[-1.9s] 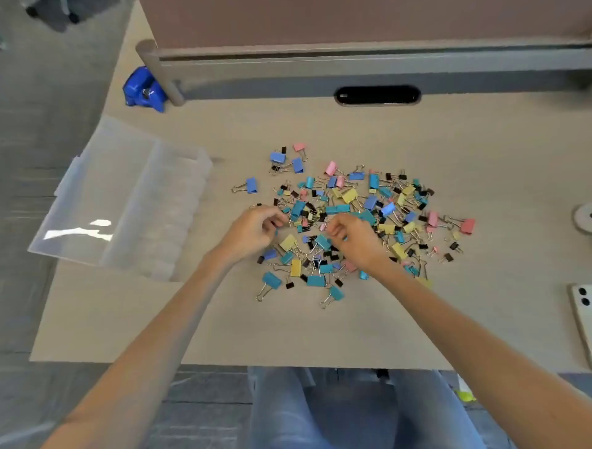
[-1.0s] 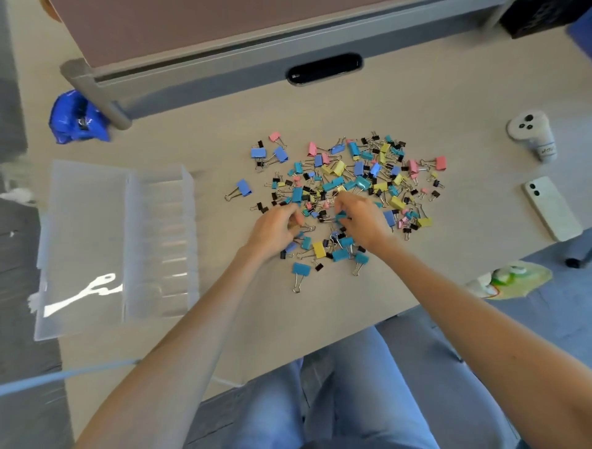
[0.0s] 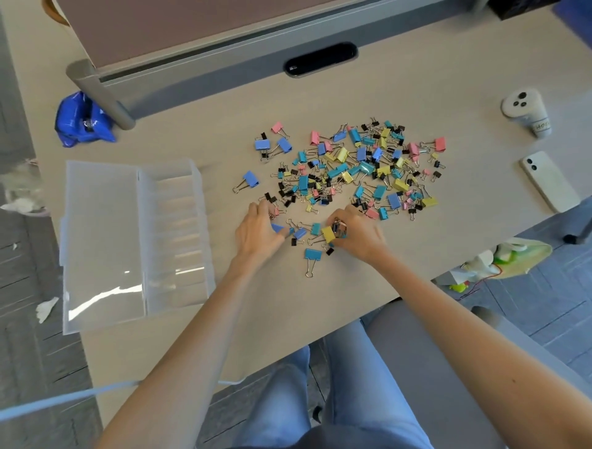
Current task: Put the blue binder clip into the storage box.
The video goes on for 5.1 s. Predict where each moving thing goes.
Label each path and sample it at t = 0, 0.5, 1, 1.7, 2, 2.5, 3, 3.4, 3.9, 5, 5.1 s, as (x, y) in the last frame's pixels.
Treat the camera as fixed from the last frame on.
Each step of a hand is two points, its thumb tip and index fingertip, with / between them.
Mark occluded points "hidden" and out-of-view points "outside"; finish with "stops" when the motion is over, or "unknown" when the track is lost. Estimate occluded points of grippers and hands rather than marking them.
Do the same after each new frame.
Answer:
pale yellow binder clip: hidden hidden (283, 237) hidden hidden hidden (295, 233) (297, 213) hidden hidden hidden
yellow binder clip: (328, 234) (333, 229) (342, 219) (369, 232) (376, 241) (377, 235) (377, 228) (378, 222) (362, 177) hidden hidden
teal binder clip: (313, 255) (313, 255) (313, 255) (316, 253) (318, 253) (314, 233) (310, 208) (309, 188) (302, 168) (287, 162) (278, 161)
blue binder clip: (277, 228) (279, 224) (282, 219) hidden hidden hidden (301, 222) (303, 206) (293, 195) hidden hidden
left hand: (286, 226)/(272, 211) (283, 210)/(283, 208) (293, 210)/(287, 222) (328, 254)/(303, 237) (325, 249)/(302, 248) (326, 231)/(313, 235) (308, 203)/(323, 216) (304, 186)/(324, 194) (304, 173)/(304, 178) (300, 162)/(298, 150) (292, 158)/(291, 148)
right hand: (331, 242)/(330, 223) (335, 234)/(335, 218) (338, 230)/(335, 217) (363, 220)/(359, 220) (365, 227)/(362, 236) (341, 240)/(366, 228) (344, 222)/(357, 227) (354, 198)/(344, 201) (341, 166)/(335, 171) (339, 127)/(341, 126) (333, 127)/(336, 126)

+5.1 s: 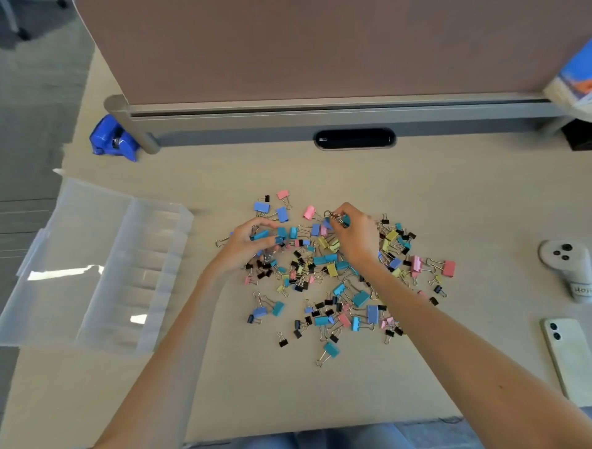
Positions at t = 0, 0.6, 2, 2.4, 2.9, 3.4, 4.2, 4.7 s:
clear plastic storage box: (100, 270) (100, 270) (100, 270) (100, 270) (100, 270) (100, 270) (124, 268) (144, 281)
teal binder clip: (262, 235) (151, 233) (143, 217) (137, 208) (141, 203) (181, 219) hidden hidden
blue binder clip: hidden (156, 251) hidden hidden hidden (167, 207) (169, 213) (169, 228)
left hand: (275, 238)/(279, 226) (169, 229)/(178, 222) (153, 217)/(156, 206) (148, 203)/(150, 204) (160, 208)/(154, 206) (171, 213)/(179, 204) (164, 223)/(175, 206) (146, 208)/(159, 193)
right hand: (331, 218)/(335, 217) (225, 219)/(224, 227) (196, 222)/(186, 220) (193, 208)/(189, 204) (194, 198)/(191, 206) (208, 220)/(202, 206) (203, 227)/(218, 212) (207, 207)/(208, 193)

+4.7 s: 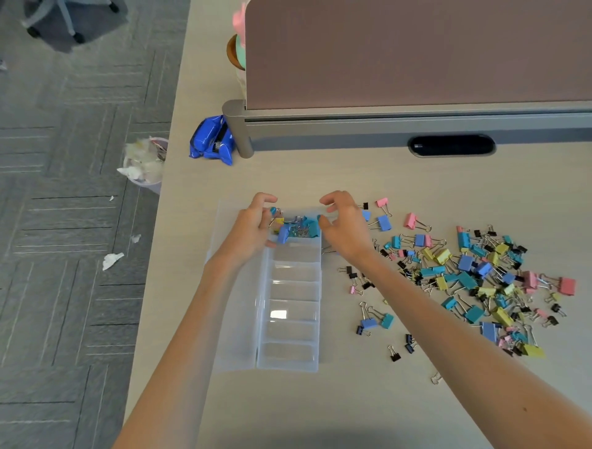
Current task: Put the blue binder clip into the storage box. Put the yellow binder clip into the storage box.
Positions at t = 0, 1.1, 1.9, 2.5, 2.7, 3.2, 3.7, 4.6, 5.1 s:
pale yellow binder clip: (278, 222) (302, 216) (284, 229) (287, 254) stops
blue binder clip: hidden hidden hidden hidden (342, 247) (342, 247) (342, 247) (342, 247) (355, 241)
blue binder clip: (365, 215) (365, 215) (365, 215) (365, 215) (365, 215) (365, 215) (360, 213) (340, 221) hidden
blue binder clip: (384, 223) (384, 223) (384, 223) (384, 223) (384, 223) (384, 223) (390, 219) (393, 234) (402, 258)
left hand: (263, 214)/(274, 199) (274, 232)/(281, 227) (276, 225)/(278, 214) (291, 240)/(297, 237) (319, 240)/(325, 240) (366, 229)/(370, 220) (364, 213)/(352, 203) (350, 215)/(354, 214) (341, 254)/(335, 230)
right hand: (323, 215)/(323, 201) (329, 215)/(321, 213) (313, 228)/(306, 226) (324, 240)/(318, 239) (361, 237)/(353, 237) (401, 230)/(395, 219) (400, 224)/(387, 207) (387, 242)/(389, 232) (401, 242)/(382, 245)

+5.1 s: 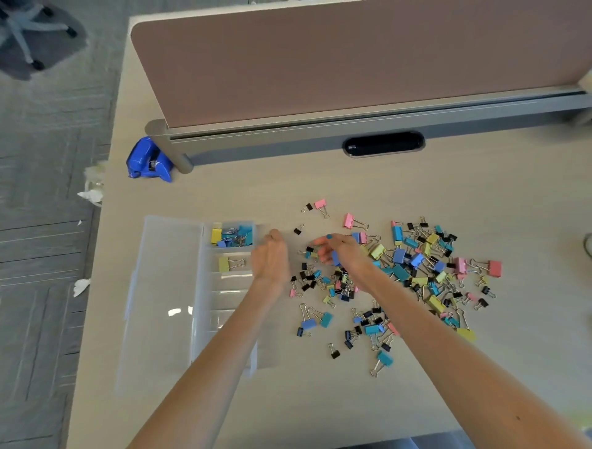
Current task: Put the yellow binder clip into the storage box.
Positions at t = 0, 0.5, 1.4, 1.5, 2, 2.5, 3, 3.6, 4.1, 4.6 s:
blue binder clip: (290, 245) (302, 239) (323, 218) (324, 220) (346, 233) hidden hidden hidden hidden hidden
blue binder clip: hidden hidden (316, 231) (318, 232) hidden hidden hidden hidden hidden (372, 237)
blue binder clip: (335, 257) hidden hidden hidden (410, 252) hidden hidden hidden hidden (446, 266)
pink binder clip: (349, 220) (349, 220) (348, 215) (353, 209) (400, 237) hidden hidden hidden hidden hidden
teal binder clip: (398, 233) (398, 233) (398, 233) (398, 233) (398, 233) (398, 233) (400, 235) (393, 237) (386, 240) (383, 234)
blue binder clip: (417, 260) (417, 260) (417, 260) (417, 260) (417, 260) (417, 260) (417, 260) (417, 260) (417, 260) (432, 250)
left hand: (278, 259)/(271, 236) (305, 242)/(297, 235) (322, 211)/(339, 220) (327, 208)/(336, 223) (358, 239)/(366, 233) (387, 241)/(387, 241) (399, 239)/(406, 224) (398, 240)/(403, 230) (395, 229)/(390, 232) (392, 217)/(390, 224)
right hand: (332, 241)/(315, 246) (372, 257)/(350, 239) (346, 220)/(351, 214) (351, 213)/(355, 208) (402, 233)/(390, 236) (433, 254)/(434, 256) (450, 259)/(456, 250) (445, 266)/(447, 257) (413, 265)/(423, 252) (433, 245)/(426, 243)

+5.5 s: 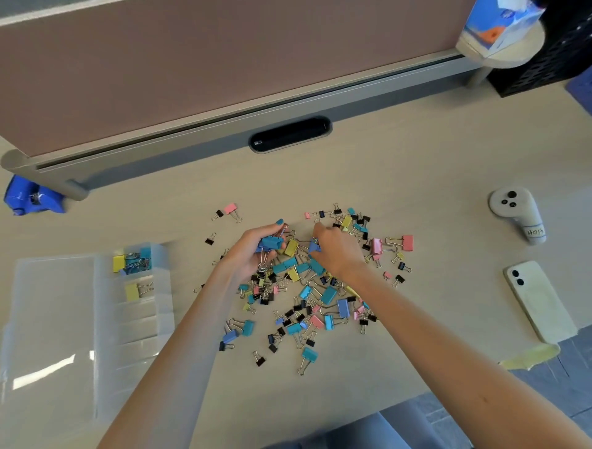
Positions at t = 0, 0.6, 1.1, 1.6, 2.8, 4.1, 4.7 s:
teal binder clip: (272, 243) (260, 244) (198, 266) hidden (119, 297) hidden hidden
blue binder clip: (314, 245) (310, 235) (240, 252) (158, 279) hidden hidden (143, 264)
left hand: (283, 226)/(287, 233) (268, 231)/(271, 229) (206, 246)/(210, 244) (122, 285)/(125, 279) (86, 282)/(85, 269) (97, 281)/(86, 274) (67, 289)/(72, 277)
right hand: (315, 248)/(319, 233) (306, 242)/(316, 229) (236, 259)/(244, 242) (151, 288)/(160, 266) (128, 285)/(139, 262) (117, 284)/(114, 274) (153, 271)/(146, 259)

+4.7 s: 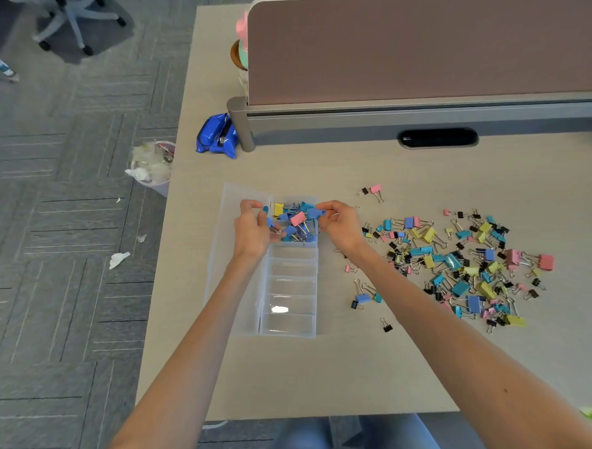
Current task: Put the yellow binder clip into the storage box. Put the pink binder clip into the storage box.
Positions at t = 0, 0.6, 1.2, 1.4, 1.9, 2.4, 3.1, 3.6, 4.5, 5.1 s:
pink binder clip: (298, 218) (298, 218) (294, 216) (294, 216) (298, 215) (301, 219) (282, 228) (283, 230) (284, 235) hidden
blue binder clip: (314, 213) (310, 216) (319, 216) (321, 217) (324, 218) (328, 215) (323, 217) (318, 222) (291, 248) hidden
left hand: (258, 215)/(261, 207) (261, 229)/(270, 215) (277, 238)/(288, 227) (283, 232)/(286, 226) (287, 221)/(298, 206) (302, 222)/(305, 212) (278, 233)/(283, 233) (284, 231)/(286, 224) (264, 237)/(274, 234) (320, 239)/(326, 238)
right hand: (324, 220)/(317, 209) (312, 224)/(312, 217) (323, 225)/(320, 216) (326, 225)/(322, 216) (328, 227)/(324, 218) (335, 227)/(328, 216) (329, 229)/(324, 212) (326, 230)/(319, 218) (309, 253)/(302, 252) (351, 243)/(347, 238)

